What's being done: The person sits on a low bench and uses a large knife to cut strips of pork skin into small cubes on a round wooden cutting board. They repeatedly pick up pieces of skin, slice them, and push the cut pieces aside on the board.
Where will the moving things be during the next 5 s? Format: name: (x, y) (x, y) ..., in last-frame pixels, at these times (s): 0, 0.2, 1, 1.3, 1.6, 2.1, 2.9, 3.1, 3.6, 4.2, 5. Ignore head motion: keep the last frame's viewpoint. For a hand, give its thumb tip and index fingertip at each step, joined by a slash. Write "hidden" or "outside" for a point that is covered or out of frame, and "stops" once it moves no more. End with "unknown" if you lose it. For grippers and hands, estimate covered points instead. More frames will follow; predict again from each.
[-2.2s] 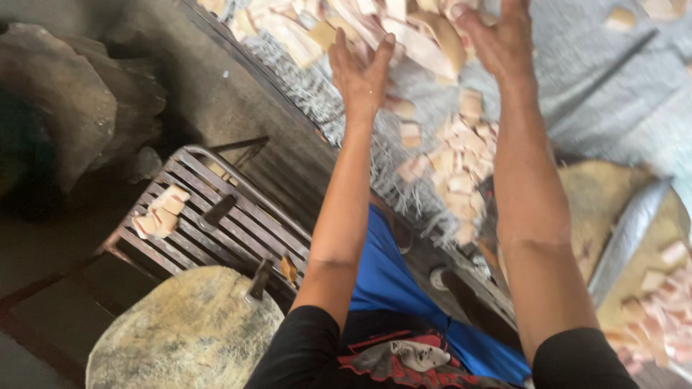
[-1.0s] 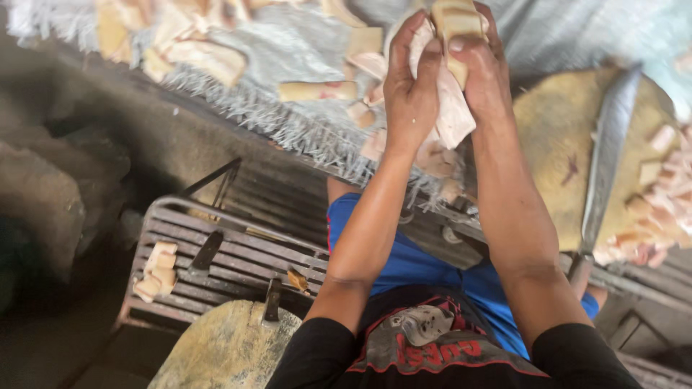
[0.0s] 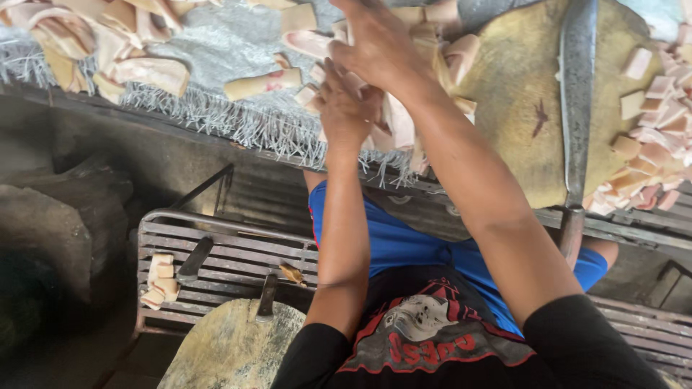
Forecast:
large knife: (576, 135) (576, 135) (576, 135) (562, 151) (562, 174) (567, 194) (628, 231) (628, 227) (573, 206) (567, 199) (534, 199)
bunch of pork skin strips: (416, 70) (412, 64) (388, 97) stops
long pork skin strip: hidden hidden (487, 92) (544, 133) (513, 179) (527, 193) (537, 205) (539, 204) (546, 204) (542, 201) (546, 196)
left hand: (378, 88)/(322, 59) (384, 89)/(348, 58) (464, 104)/(474, 80) (516, 147)/(532, 116) (528, 196)/(547, 168) (499, 218)/(518, 181) (505, 213)/(523, 194) (506, 212)/(523, 194) (509, 212)/(524, 195) (517, 210)/(533, 192) (512, 210)/(520, 192)
right hand: (332, 47)/outside (316, 51)/outside (527, 105)/(543, 79) (554, 211)/(591, 197) (560, 228)/(577, 217) (568, 264)/(592, 251) (607, 311)/(654, 299) (591, 303)/(638, 295) (577, 291)/(612, 279) (570, 295)/(599, 276) (550, 294)/(570, 269)

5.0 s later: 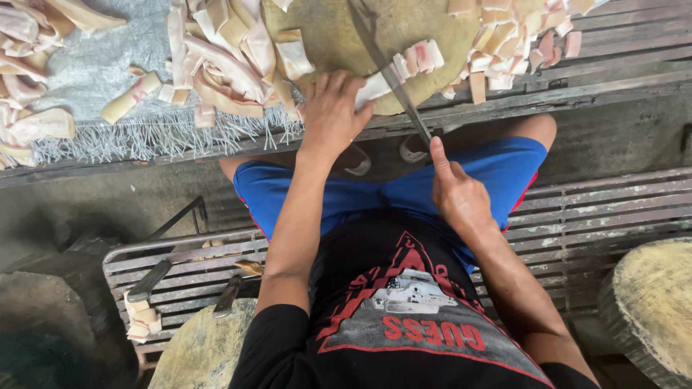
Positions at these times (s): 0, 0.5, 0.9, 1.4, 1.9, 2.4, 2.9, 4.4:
large knife: (398, 89) (391, 97) (383, 105) (399, 86) (441, 37) (458, 61) (432, 61) (441, 68)
long pork skin strip: (389, 78) (389, 76) (390, 73) (413, 60) hidden hidden hidden hidden
left hand: (367, 108)/(361, 86) (371, 108)/(358, 85) (365, 112)/(349, 93) (315, 63)/(307, 51) outside (375, 96)/(378, 68) (359, 108)/(356, 84) (379, 97)/(370, 71)
right hand: (443, 175)/(444, 139) (435, 176)/(432, 144) (432, 183)/(428, 153) (446, 156)/(445, 125) (459, 108)/(468, 73) (474, 148)/(488, 114) (467, 147)/(470, 111) (465, 166)/(477, 134)

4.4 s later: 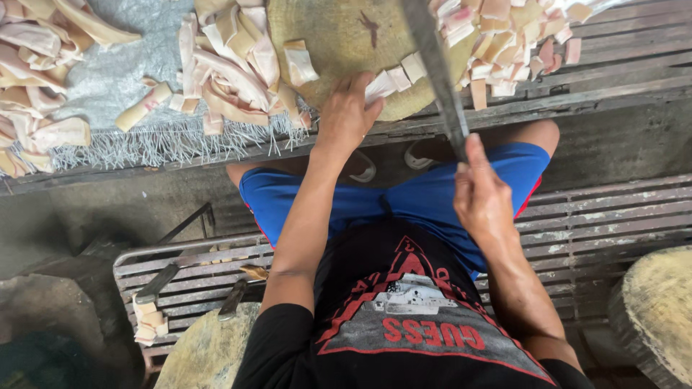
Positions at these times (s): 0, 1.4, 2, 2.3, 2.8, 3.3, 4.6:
large knife: (439, 73) (491, 5) outside outside (418, 1) (439, 17) (468, 54)
left hand: (379, 102)/(370, 76) (376, 56)/(375, 26) (352, 17)/outside (357, 18)/outside (311, 26)/(262, 1) (252, 3)/outside (389, 91)/(385, 66)
right hand: (464, 171)/(476, 139) (505, 89)/(510, 50) (453, 71)/(455, 32) (453, 73)/(455, 35) (445, 71)/(447, 30) (456, 84)/(461, 44) (484, 138)/(498, 100)

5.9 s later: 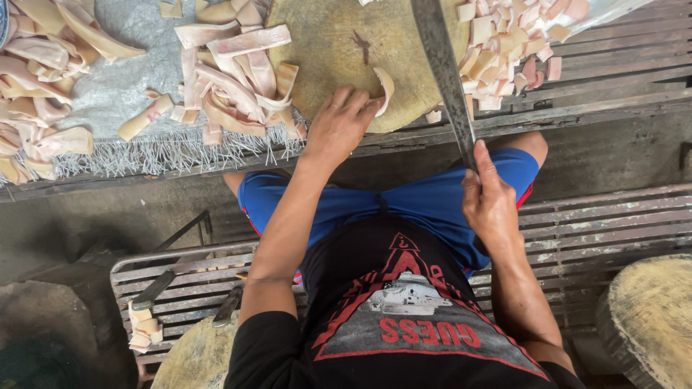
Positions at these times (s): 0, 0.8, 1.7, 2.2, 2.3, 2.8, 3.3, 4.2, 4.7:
large knife: (449, 84) (480, 86) (426, 88) (422, 88) (458, 93) (409, 123) (437, 88) (514, 89) (479, 93)
curved pork skin strip: (384, 92) (394, 106) (386, 108) (384, 105) (388, 106) (387, 107) hidden hidden hidden
tan pork skin strip: (284, 86) (284, 86) (284, 86) (284, 86) (284, 86) (284, 86) (280, 85) (393, 111) (396, 110)
left hand: (363, 119)/(377, 101) (376, 131)/(384, 108) (368, 137)/(368, 122) (371, 131)/(367, 122) (373, 129)/(367, 124) (339, 117)/(337, 107) (279, 95)/(272, 84) (375, 137)/(376, 114) (371, 139)/(372, 125)
right hand: (469, 174)/(482, 142) (484, 183)/(502, 155) (459, 183)/(465, 153) (459, 191)/(463, 158) (471, 193)/(486, 165) (455, 207)/(455, 178) (473, 179)/(476, 150) (489, 180)/(512, 155) (475, 183)/(490, 155)

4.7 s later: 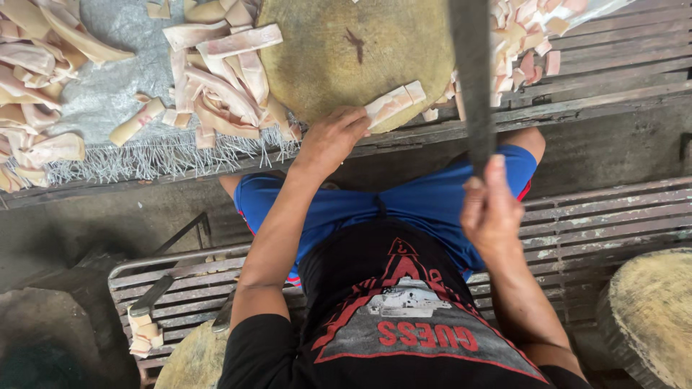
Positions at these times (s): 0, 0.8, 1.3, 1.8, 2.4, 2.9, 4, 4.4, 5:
large knife: (476, 86) (435, 90) (407, 109) (469, 43) (458, 71) (410, 94) (414, 88) (399, 105) (464, 48)
flat pink pork skin strip: (241, 42) (241, 42) (241, 42) (243, 28) (387, 90) (385, 95) (374, 98) (368, 101) hidden
left hand: (366, 135)/(367, 121) (373, 128)/(372, 120) (328, 96)/(328, 84) (238, 45)/(229, 15) (384, 93)/(382, 77) (358, 119)/(361, 105) (365, 117)/(363, 111) (358, 124)/(355, 116) (260, 72)/(232, 55)
right hand: (474, 179)/(488, 151) (465, 190)/(476, 161) (452, 203)/(454, 174) (484, 121)/(490, 90) (467, 155)/(485, 120) (455, 181)/(453, 146) (452, 186)/(460, 152) (444, 187)/(443, 154) (483, 125)/(487, 96)

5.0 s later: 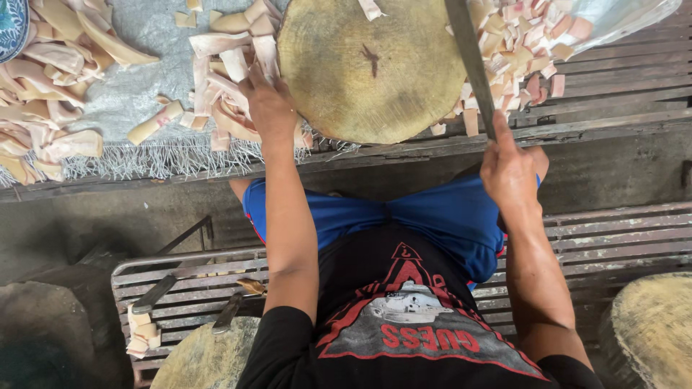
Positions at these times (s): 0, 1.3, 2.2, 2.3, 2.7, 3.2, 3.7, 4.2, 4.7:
large knife: (476, 70) (439, 92) (410, 118) (422, 101) (406, 119) (413, 106) (462, 74) (410, 44) (414, 47)
pink pork skin strip: (266, 63) (388, 108) (388, 113) (388, 110) (390, 111) (390, 97) hidden hidden hidden
left hand: (279, 81)/(253, 64) (365, 131)/(367, 118) (371, 134)/(370, 126) (371, 133)/(371, 125) (377, 128)/(377, 120) (372, 132)/(368, 126) (345, 108)/(338, 103) (285, 89)/(242, 61) (257, 86)/(185, 66)
right hand: (491, 144)/(496, 117) (474, 187)/(477, 155) (448, 194)/(451, 163) (460, 193)/(465, 164) (452, 194)/(452, 162) (455, 195)/(457, 166) (487, 149)/(490, 121) (426, 85)/(426, 57) (258, 79)/(235, 13)

